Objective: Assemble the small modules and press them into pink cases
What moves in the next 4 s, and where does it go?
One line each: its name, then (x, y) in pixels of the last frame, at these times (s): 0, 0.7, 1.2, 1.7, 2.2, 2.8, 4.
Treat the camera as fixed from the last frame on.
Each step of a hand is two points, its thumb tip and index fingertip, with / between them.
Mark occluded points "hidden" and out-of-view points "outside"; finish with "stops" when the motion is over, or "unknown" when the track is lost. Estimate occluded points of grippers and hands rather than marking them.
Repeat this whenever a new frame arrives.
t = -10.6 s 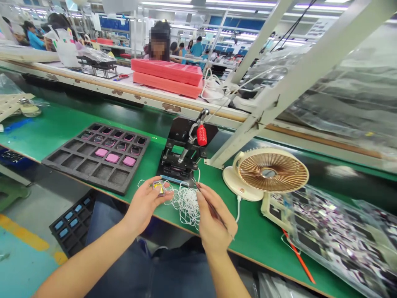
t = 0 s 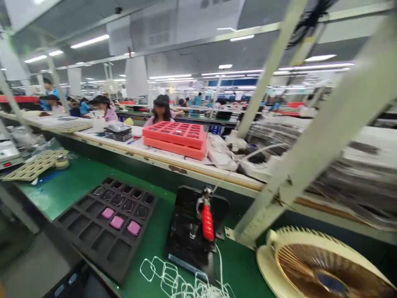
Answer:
small watch module with yellow battery: hidden hidden outside outside outside outside (178, 270)
pink case cover: hidden hidden outside outside outside (182, 297) (178, 268)

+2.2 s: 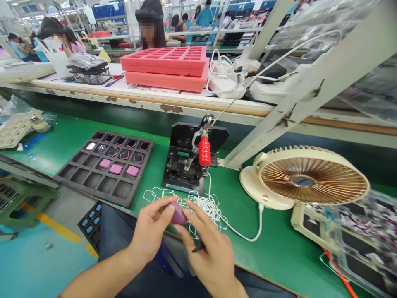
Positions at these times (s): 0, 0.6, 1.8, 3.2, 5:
small watch module with yellow battery: (176, 215) (184, 214) (180, 194) (158, 193) hidden
pink case cover: (177, 213) (184, 211) (180, 193) (158, 192) hidden
assembled pink watch case: hidden hidden hidden (184, 175) (92, 163)
black tweezers: (198, 246) (204, 227) hidden hidden hidden
left hand: (174, 211)/(176, 197) (181, 214)/(182, 196) (177, 196)/(184, 195) (158, 193)/(163, 187) (192, 186)/(191, 170)
right hand: (184, 225)/(184, 213) (187, 214)/(189, 228) unknown

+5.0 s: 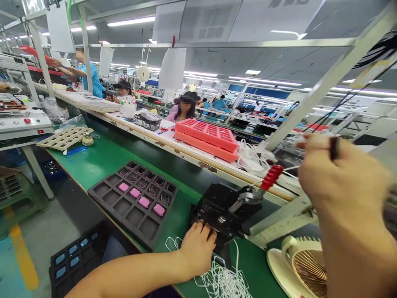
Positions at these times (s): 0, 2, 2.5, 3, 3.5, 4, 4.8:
small watch module with yellow battery: (165, 199) hidden (165, 194) (188, 244) (214, 288) (212, 284) (203, 266)
left hand: (215, 249)/(215, 230) (166, 201)/(165, 194) (172, 201)/(171, 194) (194, 240)/(197, 231) (235, 295)/(230, 276) outside/(228, 272) (213, 264)/(209, 255)

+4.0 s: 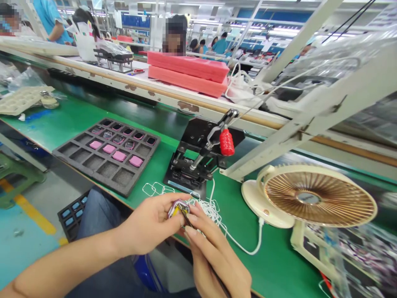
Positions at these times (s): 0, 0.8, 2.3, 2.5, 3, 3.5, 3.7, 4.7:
small watch module with yellow battery: (180, 211) (178, 199) (173, 214) (173, 221) (194, 255) (190, 246) (192, 236) (202, 217)
black tweezers: (205, 247) (233, 232) (240, 257) outside outside outside outside (216, 279)
left hand: (193, 220)/(196, 199) (185, 196)/(183, 190) (176, 210)/(179, 199) (176, 214)/(177, 198) (189, 241)/(194, 235) (185, 231)/(191, 226) (193, 228)/(194, 216) (204, 220)/(198, 203)
right hand: (192, 237)/(184, 230) (213, 215)/(217, 211) (245, 245)/(234, 240) outside (363, 228)/(393, 256) (375, 232)/outside outside (209, 243)/(208, 238)

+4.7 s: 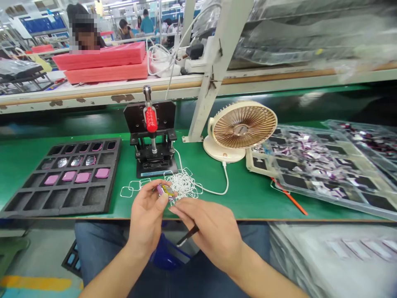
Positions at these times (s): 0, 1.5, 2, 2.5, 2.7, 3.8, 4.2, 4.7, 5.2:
small watch module with yellow battery: (166, 192) (182, 222) (196, 234) (211, 249) (219, 255) (167, 223) (168, 222) (170, 219) (172, 217)
pink case cover: hidden hidden outside outside (228, 234) (174, 222) (172, 222) (171, 216) (173, 215)
black tweezers: (188, 235) (212, 252) outside outside (265, 270) (205, 257) (200, 265) (185, 238) (194, 213)
left hand: (166, 194)/(161, 182) (174, 222)/(169, 202) unknown
right hand: (178, 210)/(174, 207) (194, 244)/(194, 211) outside outside (243, 244)/(240, 244) (182, 235)/(177, 223) (185, 235)/(174, 225) (172, 226)/(173, 221) (173, 210)/(183, 228)

